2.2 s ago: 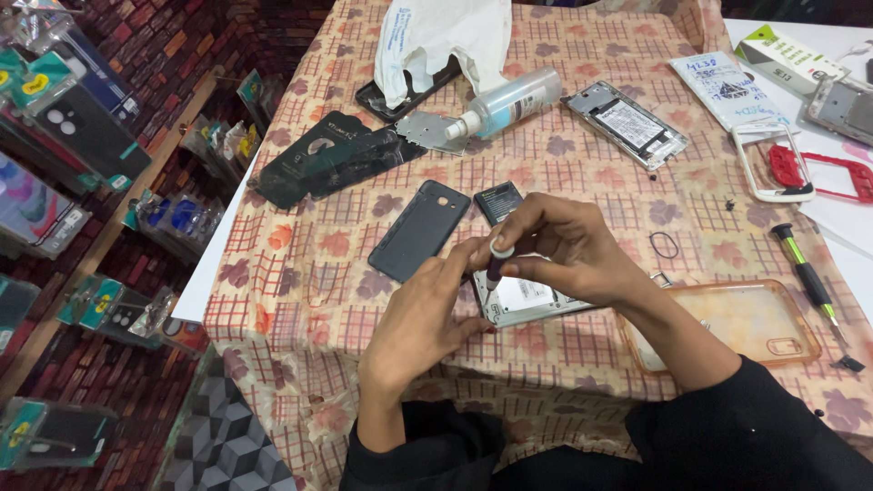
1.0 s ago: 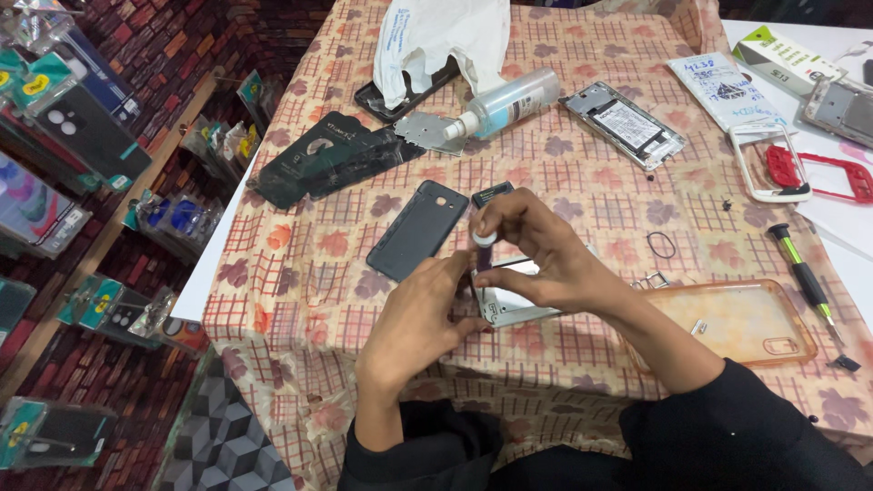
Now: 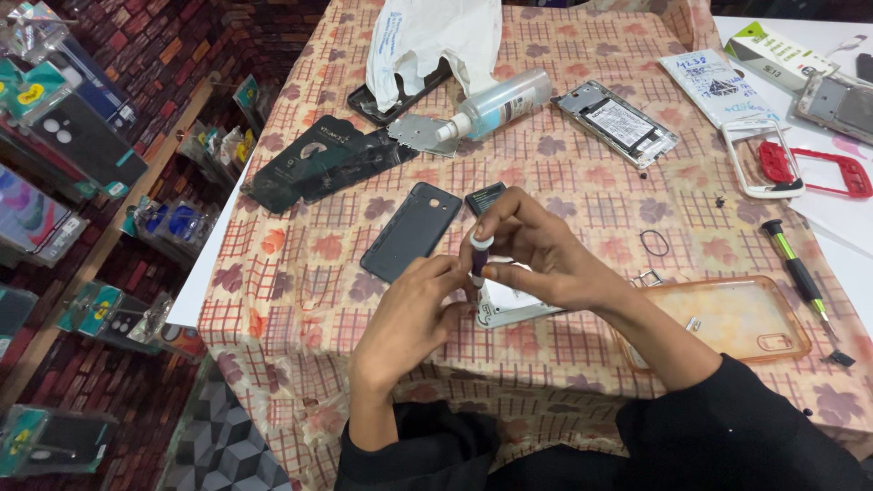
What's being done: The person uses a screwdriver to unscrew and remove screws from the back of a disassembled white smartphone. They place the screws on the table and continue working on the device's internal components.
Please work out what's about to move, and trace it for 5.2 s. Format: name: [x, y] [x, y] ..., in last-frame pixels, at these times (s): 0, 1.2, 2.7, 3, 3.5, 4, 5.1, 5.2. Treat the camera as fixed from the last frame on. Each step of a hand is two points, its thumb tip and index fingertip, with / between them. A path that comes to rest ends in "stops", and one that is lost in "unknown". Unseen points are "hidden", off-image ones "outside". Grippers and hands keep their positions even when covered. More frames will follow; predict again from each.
purple screwdriver with white cap: [479, 263] [508, 203] [566, 137] [582, 127] [595, 113] [587, 133] [554, 185] [536, 207]
left hand: [461, 312]/[470, 286] [470, 306]/[472, 293] [444, 300]/[456, 281] [481, 285]/[485, 279] [595, 331]/[617, 303] [604, 336]/[619, 307] [486, 320]/[483, 257] [474, 320]/[475, 243]
right hand: [483, 285]/[485, 242] [508, 218]/[524, 164] [560, 149]/[596, 100] [575, 131]/[617, 87] [619, 133]/[618, 107] [607, 143]/[593, 131] [557, 199]/[553, 186] [542, 211]/[529, 208]

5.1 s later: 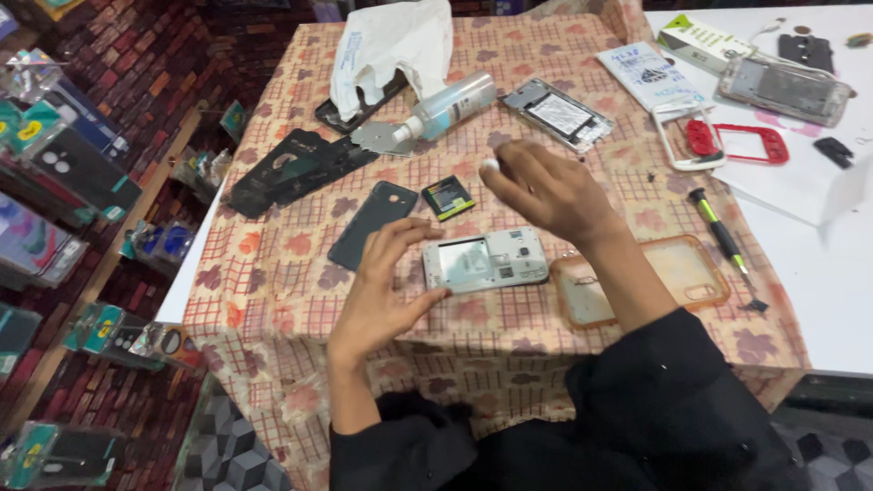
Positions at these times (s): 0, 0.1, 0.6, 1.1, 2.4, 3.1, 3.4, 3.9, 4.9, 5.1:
purple screwdriver with white cap: [492, 169] [479, 190] [458, 250] [466, 255] [447, 260] [444, 263] [445, 264] [444, 259] [444, 264] [437, 263]
left hand: [445, 298]/[437, 241] [437, 301]/[432, 230] [458, 306]/[436, 236] [458, 309]/[438, 239] [448, 318]/[429, 251] [446, 318]/[428, 253] [447, 319]/[430, 255] [445, 318]/[429, 253] [430, 303]/[434, 290] [428, 302]/[430, 291]
right hand: [499, 182]/[489, 169] [487, 194]/[470, 191] [456, 270]/[465, 235] [471, 273]/[485, 224] [445, 283]/[463, 231] [444, 288]/[460, 239] [443, 288]/[461, 240] [445, 283]/[452, 238] [449, 287]/[452, 247] [446, 296]/[447, 247]

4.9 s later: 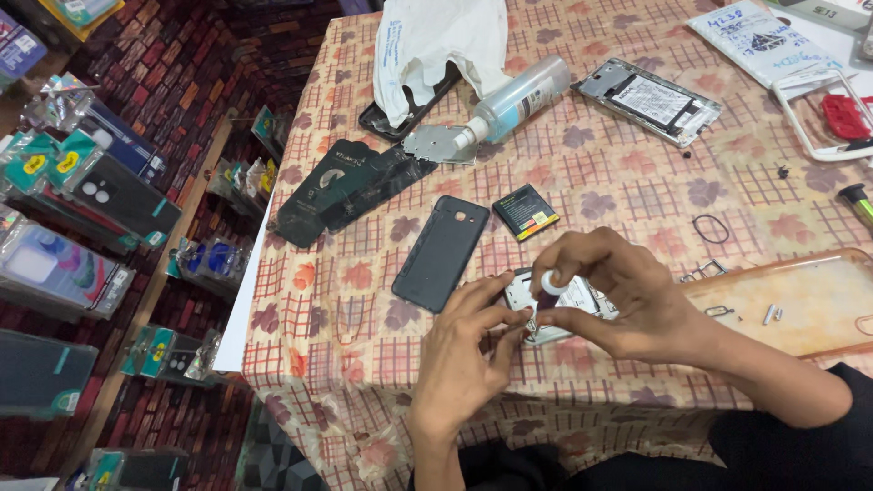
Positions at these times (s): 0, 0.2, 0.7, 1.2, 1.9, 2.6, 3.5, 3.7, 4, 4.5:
purple screwdriver with white cap: [546, 299] [539, 298] [542, 298] [542, 295] [537, 289] [539, 296] [543, 284] [561, 249] [592, 199] [615, 164]
left hand: [518, 335]/[522, 320] [516, 335]/[518, 321] [515, 334]/[526, 320] [518, 334]/[521, 321] [516, 334]/[522, 316] [519, 335]/[520, 313] [521, 341]/[519, 325] [524, 345]/[522, 324] [521, 347]/[517, 308] [542, 330]/[505, 311]
right hand: [552, 325]/[557, 279] [549, 336]/[554, 281] [554, 322]/[554, 271] [553, 319]/[553, 264] [547, 315]/[539, 258] [553, 313]/[544, 264] [553, 304]/[557, 257] [566, 270]/[584, 212] [585, 220]/[622, 155] [606, 189]/[648, 118]

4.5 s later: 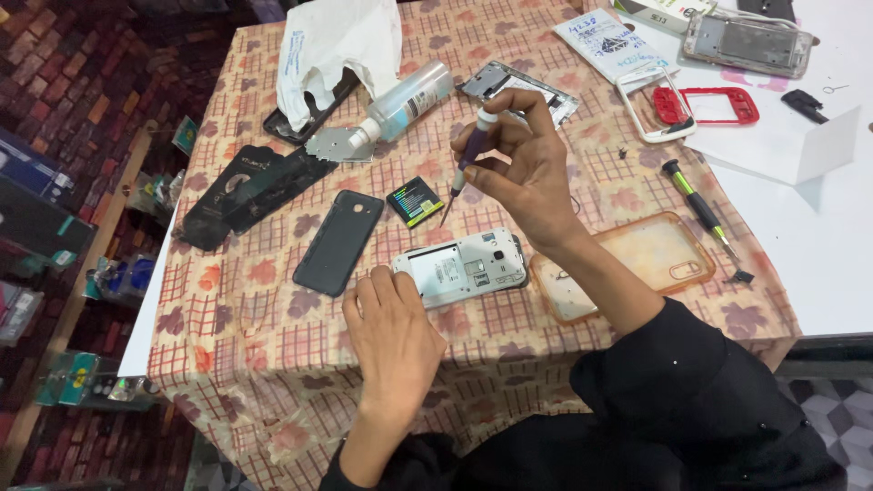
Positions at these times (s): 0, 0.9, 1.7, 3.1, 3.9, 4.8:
purple screwdriver with white cap: [471, 151] [481, 136] [467, 149] [417, 215] [421, 214] [416, 209]
left hand: [440, 305]/[405, 290] [547, 321]/[551, 285] [551, 297]/[538, 280] [386, 248]/[381, 245] [395, 242]/[382, 277] [451, 315]/[418, 254]
right hand: [467, 173]/[490, 110] [476, 160]/[503, 95] [462, 175]/[484, 111] [419, 235]/[430, 185] [422, 232]/[436, 184] [425, 230]/[427, 180]

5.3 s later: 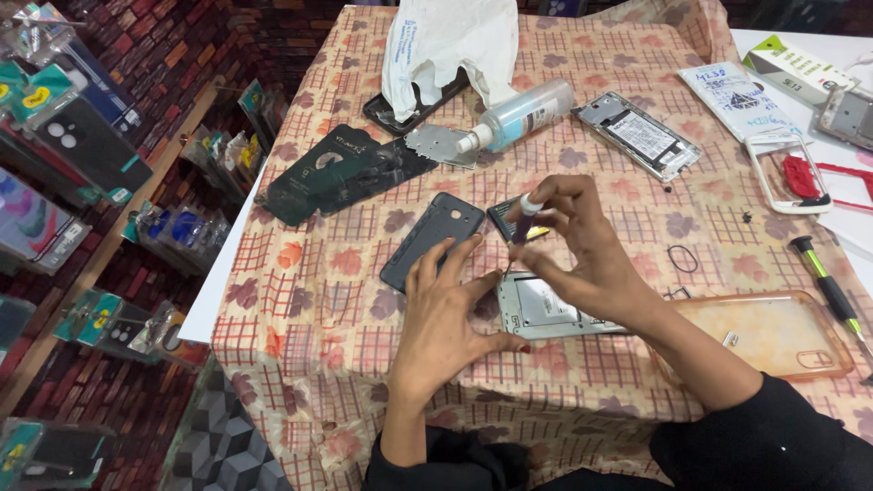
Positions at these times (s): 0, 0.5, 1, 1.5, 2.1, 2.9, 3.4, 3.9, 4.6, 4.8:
purple screwdriver with white cap: [521, 229] [518, 231] [520, 228] [519, 228] [527, 223] [541, 197] [549, 195] [575, 166] [567, 167] [565, 166]
left hand: [525, 356]/[494, 281] [520, 346]/[493, 275] [516, 350]/[491, 275] [513, 349]/[489, 272] [519, 349]/[492, 271] [515, 350]/[486, 273] [500, 305]/[493, 268] [484, 277]/[486, 263] [489, 277]/[489, 252] [480, 280]/[481, 263]
right hand: [524, 247]/[544, 199] [507, 250]/[533, 196] [515, 250]/[529, 201] [513, 248]/[535, 195] [530, 239]/[544, 189] [531, 217]/[559, 163] [544, 209]/[571, 164] [568, 180]/[603, 132] [559, 183]/[591, 131] [557, 185]/[588, 132]

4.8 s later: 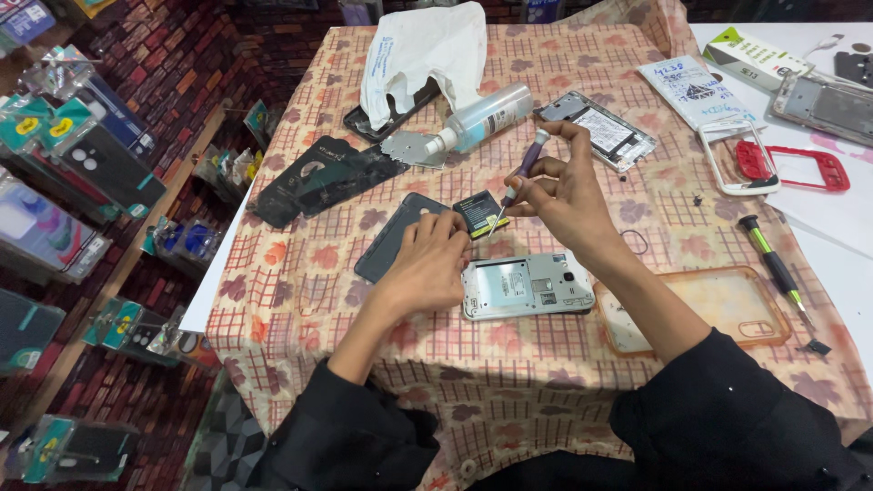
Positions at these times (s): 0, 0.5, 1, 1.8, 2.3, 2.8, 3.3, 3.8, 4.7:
purple screwdriver with white cap: [527, 161] [492, 187] [479, 211] [479, 214] [470, 222] [470, 222] [464, 223] [473, 223] [474, 217]
left hand: [456, 271]/[458, 256] [465, 287]/[451, 258] [489, 339]/[460, 263] stops
right hand: [520, 179]/[545, 128] [487, 207]/[511, 151] [476, 229]/[492, 172] [474, 230]/[491, 174] [469, 244]/[478, 193] [471, 238]/[473, 190] [477, 238]/[472, 196] [467, 245]/[480, 195] [471, 233]/[477, 186]

